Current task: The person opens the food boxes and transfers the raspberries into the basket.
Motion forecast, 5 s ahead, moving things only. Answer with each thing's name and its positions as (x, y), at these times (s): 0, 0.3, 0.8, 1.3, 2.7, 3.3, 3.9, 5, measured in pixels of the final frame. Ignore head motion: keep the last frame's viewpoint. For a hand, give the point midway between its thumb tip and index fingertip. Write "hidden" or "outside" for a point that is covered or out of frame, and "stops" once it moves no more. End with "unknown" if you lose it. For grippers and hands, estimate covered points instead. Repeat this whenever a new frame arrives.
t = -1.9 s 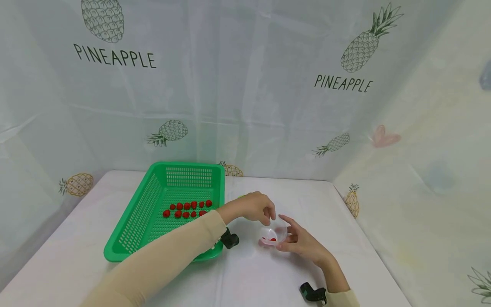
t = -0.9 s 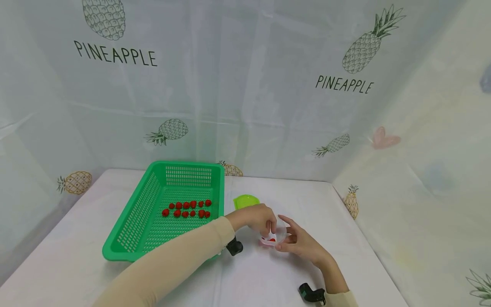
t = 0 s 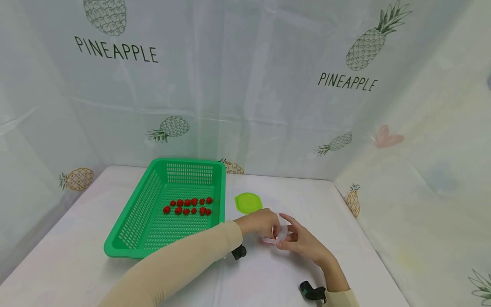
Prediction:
red raspberry: hidden hidden hidden (273, 235) (206, 213) (203, 221) (202, 222) hidden
left hand: (275, 242) (276, 242) (276, 242) (276, 239) (205, 215) (202, 223) (203, 224) (272, 227)

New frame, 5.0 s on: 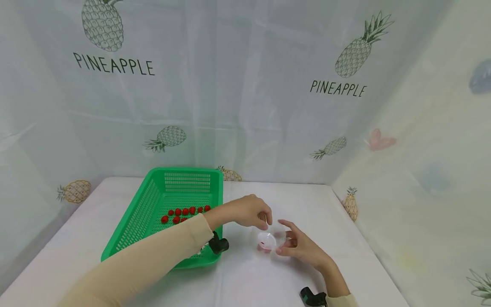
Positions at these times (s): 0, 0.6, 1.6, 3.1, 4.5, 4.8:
red raspberry: (267, 251) hidden hidden (198, 211) (192, 228) (192, 228)
left hand: (269, 231) (272, 246) (271, 249) (196, 214) (191, 225) (211, 214)

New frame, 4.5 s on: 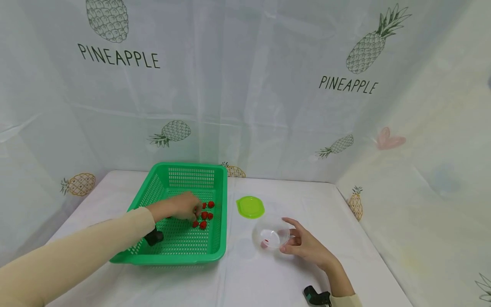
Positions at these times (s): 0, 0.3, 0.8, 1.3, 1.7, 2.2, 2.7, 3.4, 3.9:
red raspberry: (264, 244) (264, 244) (264, 244) (264, 244) (264, 244) hidden hidden (270, 229) (234, 208)
left hand: (195, 221) (215, 211) (265, 220) (272, 236) (272, 240) (271, 244) (269, 245) (272, 231) (235, 210)

